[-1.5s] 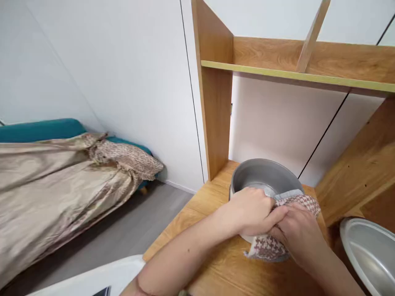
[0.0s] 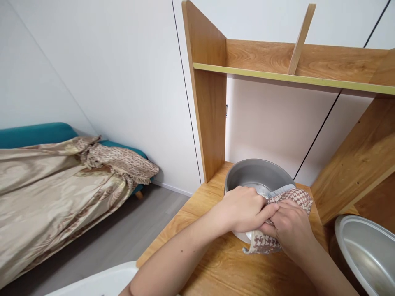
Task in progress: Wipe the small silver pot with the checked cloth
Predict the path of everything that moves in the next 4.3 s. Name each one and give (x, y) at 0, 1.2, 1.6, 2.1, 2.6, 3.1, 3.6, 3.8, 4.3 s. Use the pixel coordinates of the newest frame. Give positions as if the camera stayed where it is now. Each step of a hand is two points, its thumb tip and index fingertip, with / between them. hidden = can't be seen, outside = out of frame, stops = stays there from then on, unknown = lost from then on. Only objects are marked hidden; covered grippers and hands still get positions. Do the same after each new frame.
left hand: (278, 204)/(258, 217) (276, 205)/(259, 216) (274, 207)/(261, 217) (276, 206)/(261, 216) (276, 205)/(259, 219) (268, 207)/(258, 217) (277, 203)/(257, 216) (277, 205)/(258, 216) (278, 206)/(258, 216)
right hand: (257, 216)/(269, 224) (261, 216)/(275, 223) (264, 213)/(270, 228) (258, 215)/(266, 227) (260, 225)/(264, 224) (261, 232)/(277, 225) (255, 220)/(267, 223) (256, 229)/(268, 221) (260, 226)/(272, 221)

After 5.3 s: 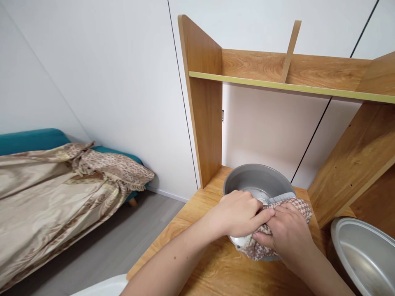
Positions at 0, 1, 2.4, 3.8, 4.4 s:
right hand: (253, 224)/(265, 227) (261, 229)/(263, 229) (252, 230)/(260, 225) (250, 226)/(263, 226) (254, 232)/(264, 225)

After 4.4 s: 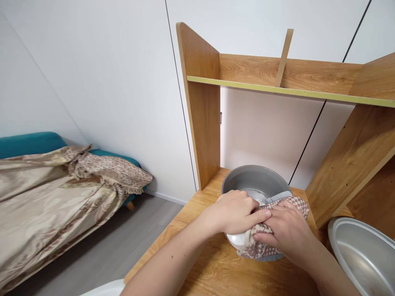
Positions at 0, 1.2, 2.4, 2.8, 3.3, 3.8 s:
right hand: (252, 233)/(261, 226) (250, 221)/(261, 227) (251, 222)/(259, 228) (250, 228)/(260, 224) stops

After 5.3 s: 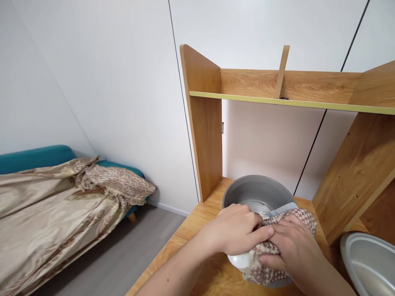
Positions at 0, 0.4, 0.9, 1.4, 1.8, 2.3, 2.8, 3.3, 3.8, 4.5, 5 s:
left hand: (273, 229)/(254, 238) (275, 230)/(256, 239) (274, 229)/(254, 238) (275, 230)/(255, 239) (277, 230)/(255, 238) (276, 230)/(257, 238) (277, 230)/(256, 239) (276, 228)/(257, 239) (276, 231)/(255, 238) (278, 232)/(256, 238) (280, 233)/(260, 244)
right hand: (255, 256)/(267, 244) (252, 245)/(269, 246) (255, 256)/(268, 243) (251, 242)/(264, 246) (254, 252)/(269, 245) (259, 255)/(268, 244) (255, 251)/(267, 244) (251, 244)/(262, 245) (263, 260)/(271, 243) (259, 247)/(271, 246) (256, 240)/(260, 251)

